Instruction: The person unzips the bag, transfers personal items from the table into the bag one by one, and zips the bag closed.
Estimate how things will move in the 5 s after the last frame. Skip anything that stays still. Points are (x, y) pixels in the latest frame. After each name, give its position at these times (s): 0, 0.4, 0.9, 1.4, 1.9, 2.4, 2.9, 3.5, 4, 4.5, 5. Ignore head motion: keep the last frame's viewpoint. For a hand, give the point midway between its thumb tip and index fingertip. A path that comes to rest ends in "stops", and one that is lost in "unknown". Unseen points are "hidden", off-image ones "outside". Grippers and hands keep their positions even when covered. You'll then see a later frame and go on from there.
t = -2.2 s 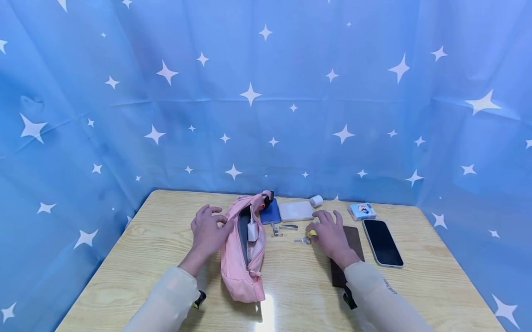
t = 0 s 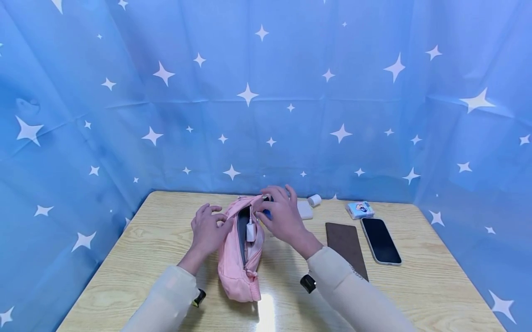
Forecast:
metal nail clipper: (287, 226) (287, 226) (287, 226) (287, 226) (287, 226) (287, 226) (287, 226) (288, 229) (288, 226) (281, 221) (265, 222)
right hand: (264, 215) (252, 226) (254, 237) (255, 232) (277, 219) (296, 226) (298, 228) (300, 231) (302, 228) (294, 223) (279, 223)

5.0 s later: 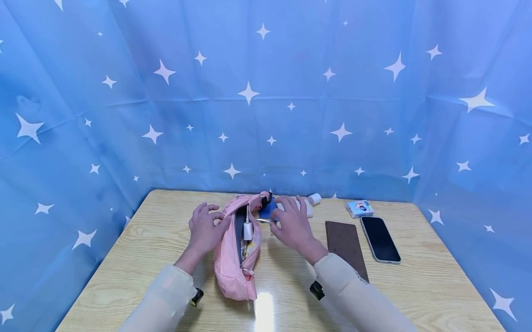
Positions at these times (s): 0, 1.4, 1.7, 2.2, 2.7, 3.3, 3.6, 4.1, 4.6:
metal nail clipper: (266, 220) (248, 241) (247, 245) (241, 244) stops
blue ID badge holder with clip: (268, 210) (268, 210) (268, 210) (268, 210) (268, 210) (267, 210) (266, 214) (269, 228) (269, 228)
left hand: (235, 220) (236, 221) (236, 221) (231, 219) (224, 220) stops
right hand: (280, 222) (258, 237) (258, 237) (262, 224) (280, 224) (275, 224) (277, 228) (283, 238) (280, 236)

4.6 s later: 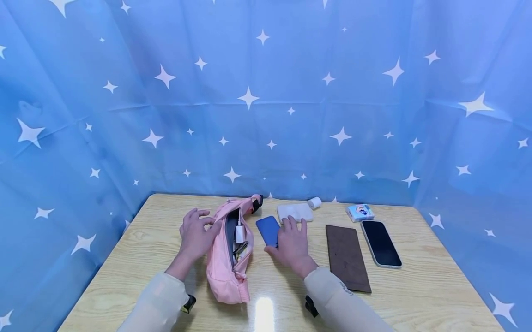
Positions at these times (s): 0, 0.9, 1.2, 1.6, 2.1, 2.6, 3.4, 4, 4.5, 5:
pink waist bag: (230, 249) (230, 249) (230, 250) (231, 250) (231, 250) (233, 251) (244, 248) (260, 242) (253, 241) (250, 241)
blue ID badge holder with clip: (269, 231) (269, 235) (270, 234) (276, 226) (286, 229) (282, 222) (253, 216) hidden hidden hidden
left hand: (225, 225) (225, 225) (226, 226) (226, 226) (228, 225) (231, 223) (245, 218) (262, 211) (253, 212) (247, 215)
right hand: (280, 240) (281, 246) (285, 247) (297, 239) (305, 237) (300, 230) (270, 228) (276, 231) (266, 239) (263, 237)

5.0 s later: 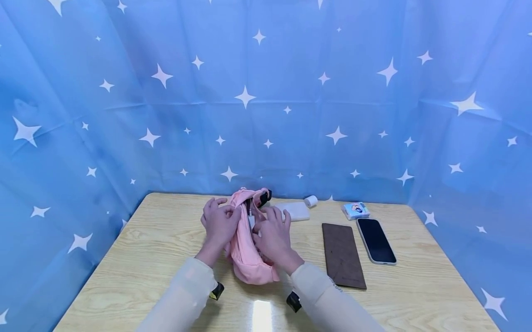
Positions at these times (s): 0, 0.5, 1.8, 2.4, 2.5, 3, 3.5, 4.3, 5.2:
small white charger cube: (311, 201) (311, 201) (310, 201) (310, 200) (310, 201) (313, 201) (297, 205) (261, 214) (251, 235)
right hand: (260, 235) (267, 217) (321, 202) (319, 204) (319, 204) (322, 203) (306, 207) (272, 216) (257, 235)

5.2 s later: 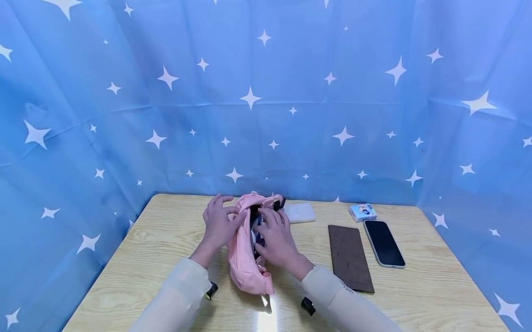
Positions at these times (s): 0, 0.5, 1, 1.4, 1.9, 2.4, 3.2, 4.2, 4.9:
blue cartoon tissue pack: (362, 212) (362, 212) (362, 212) (362, 212) (362, 212) (362, 212) (362, 211) (350, 204) (316, 211)
right hand: (262, 237) (261, 237) (261, 236) (272, 228) (306, 219) (354, 217) (372, 216) (360, 212) (327, 216)

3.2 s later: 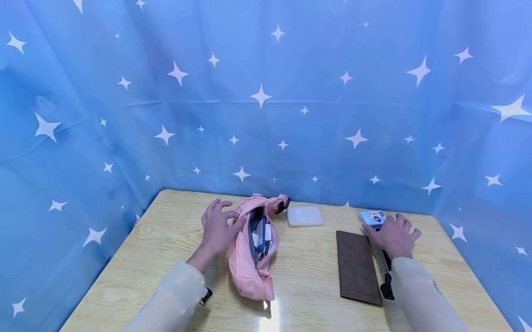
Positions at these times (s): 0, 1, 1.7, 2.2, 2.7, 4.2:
blue cartoon tissue pack: (373, 219) (361, 211) (325, 216) (296, 221) (275, 226) (263, 233)
right hand: (384, 224) (372, 219) (336, 221) (307, 225) (287, 228) (274, 219)

